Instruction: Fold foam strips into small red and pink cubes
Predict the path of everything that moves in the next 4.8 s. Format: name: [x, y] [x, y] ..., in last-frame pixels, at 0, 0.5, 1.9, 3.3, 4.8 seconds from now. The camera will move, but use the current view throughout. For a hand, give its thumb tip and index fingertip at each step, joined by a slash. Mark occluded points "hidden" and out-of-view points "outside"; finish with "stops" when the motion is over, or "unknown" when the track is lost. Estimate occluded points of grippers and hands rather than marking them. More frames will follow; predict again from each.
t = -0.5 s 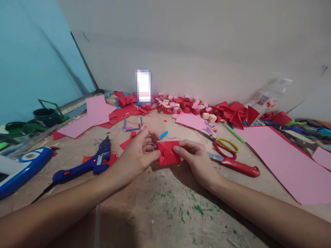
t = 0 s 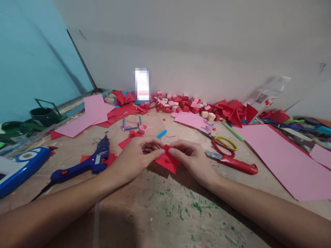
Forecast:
small folded red square sheet: [168, 160] [168, 151] [163, 155] [157, 151] [161, 153]
left hand: [167, 149]/[166, 149] [165, 147]/[163, 145] [169, 152]/[171, 153] [159, 138]/[157, 148] [162, 141]/[161, 154]
right hand: [167, 151]/[165, 150] [170, 148]/[166, 145] [162, 160]/[158, 164] [160, 164]/[155, 166] [166, 152]/[164, 168]

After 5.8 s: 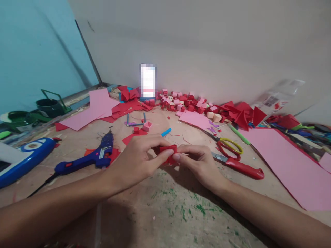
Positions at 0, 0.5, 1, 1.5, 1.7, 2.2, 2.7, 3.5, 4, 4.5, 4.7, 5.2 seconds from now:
small folded red square sheet: [168, 153] [172, 157] [172, 156] [173, 157] [172, 157] [168, 154] [168, 159] [169, 167] [169, 160] [164, 160] [164, 157] [163, 151]
left hand: [173, 151]/[175, 156] [174, 153]/[178, 159] [172, 150]/[174, 162] [171, 152]/[174, 162] [173, 151]/[177, 158] [169, 145]/[171, 154] [171, 148]/[173, 156] [172, 155]/[174, 164] [171, 149]/[172, 158] [169, 146]/[168, 154] [167, 142]/[166, 151] [166, 137]/[164, 146]
right hand: [170, 156]/[168, 159] [174, 152]/[175, 154] [177, 148]/[175, 150] [176, 149]/[172, 152] [175, 150]/[171, 154] [167, 160]/[166, 168] [170, 156]/[169, 162] [173, 152]/[177, 165] [170, 155]/[172, 169] [168, 159]/[166, 170] [169, 156]/[168, 168] [172, 155]/[169, 164]

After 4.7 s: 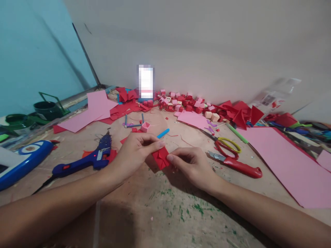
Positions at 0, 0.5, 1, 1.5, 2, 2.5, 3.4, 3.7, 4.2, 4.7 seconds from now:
small folded red square sheet: [161, 158] [161, 152] [162, 149] [170, 149] [171, 149] [171, 146] [174, 148] [171, 153] [170, 148] [169, 151]
left hand: [165, 142]/[164, 151] [163, 138]/[161, 147] [163, 136]/[161, 146] [167, 145]/[164, 149] [167, 148]/[170, 144] [164, 138]/[165, 148] [169, 152]/[166, 161] [169, 151]/[169, 158] [166, 146]/[165, 155] [170, 147]/[170, 153]
right hand: [166, 157]/[166, 168] [169, 155]/[166, 164] [170, 153]/[168, 162] [174, 144]/[174, 152] [174, 144]/[174, 154] [173, 147]/[172, 154] [175, 145]/[174, 153] [172, 148]/[172, 159] [170, 150]/[169, 156] [172, 150]/[176, 161]

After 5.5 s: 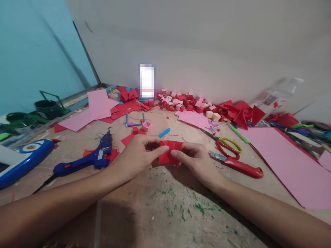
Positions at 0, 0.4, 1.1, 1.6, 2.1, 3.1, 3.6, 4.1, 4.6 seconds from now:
small folded red square sheet: [170, 152] [175, 147] [175, 146] [169, 136] [171, 138] [171, 138] [171, 138] [172, 141] [173, 144]
left hand: [170, 147]/[169, 150] [163, 153]/[176, 152] [173, 151]/[173, 155] [167, 141]/[166, 144] [169, 144]/[166, 148] [167, 143]/[163, 147] [167, 143]/[164, 147] [168, 146]/[165, 149] [170, 147]/[169, 154]
right hand: [170, 151]/[168, 156] [174, 145]/[171, 151] [173, 145]/[171, 152] [173, 147]/[171, 142] [175, 144]/[174, 147] [174, 146]/[178, 147] [175, 147]/[180, 146] [173, 149]/[178, 131] [171, 149]/[170, 148]

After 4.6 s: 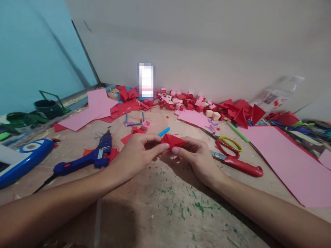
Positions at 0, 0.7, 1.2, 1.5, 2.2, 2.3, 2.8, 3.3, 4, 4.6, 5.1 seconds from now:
small folded red square sheet: [172, 143] [173, 143] [173, 144] [174, 143] [173, 147] [173, 147] [175, 148] [175, 146] [174, 150] [175, 152] [173, 144]
left hand: [169, 146]/[168, 153] [169, 148]/[170, 155] [169, 148]/[169, 156] [171, 148]/[171, 155] [171, 149]/[173, 151] [170, 149]/[172, 149] [170, 148]/[173, 148] [172, 149]/[171, 146] [170, 145]/[170, 145] [171, 145]/[173, 139] [171, 142]/[165, 145]
right hand: [171, 148]/[170, 147] [171, 148]/[170, 152] [170, 149]/[169, 154] [171, 147]/[170, 153] [168, 152]/[167, 157] [168, 152]/[168, 156] [175, 144]/[169, 152] [174, 143]/[170, 153] [174, 145]/[168, 148] [172, 147]/[168, 153] [181, 140]/[176, 133]

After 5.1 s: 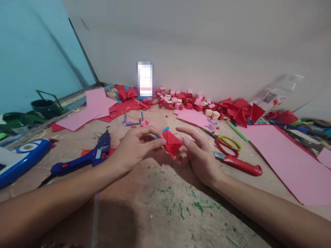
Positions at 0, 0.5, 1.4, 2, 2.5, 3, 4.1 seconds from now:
small folded red square sheet: [172, 143] [169, 135] [168, 138] [171, 142] [171, 150] [171, 155] [172, 156]
left hand: [169, 141]/[164, 145] [166, 138]/[163, 143] [168, 141]/[164, 149] [169, 144]/[166, 152] [169, 146]/[167, 152] [168, 150]/[169, 158] [170, 151]/[167, 163]
right hand: [179, 139]/[175, 133] [172, 146]/[173, 144] [173, 144]/[176, 142] [171, 145]/[170, 153] [164, 158]/[161, 160] [167, 153]/[166, 154] [169, 148]/[168, 150]

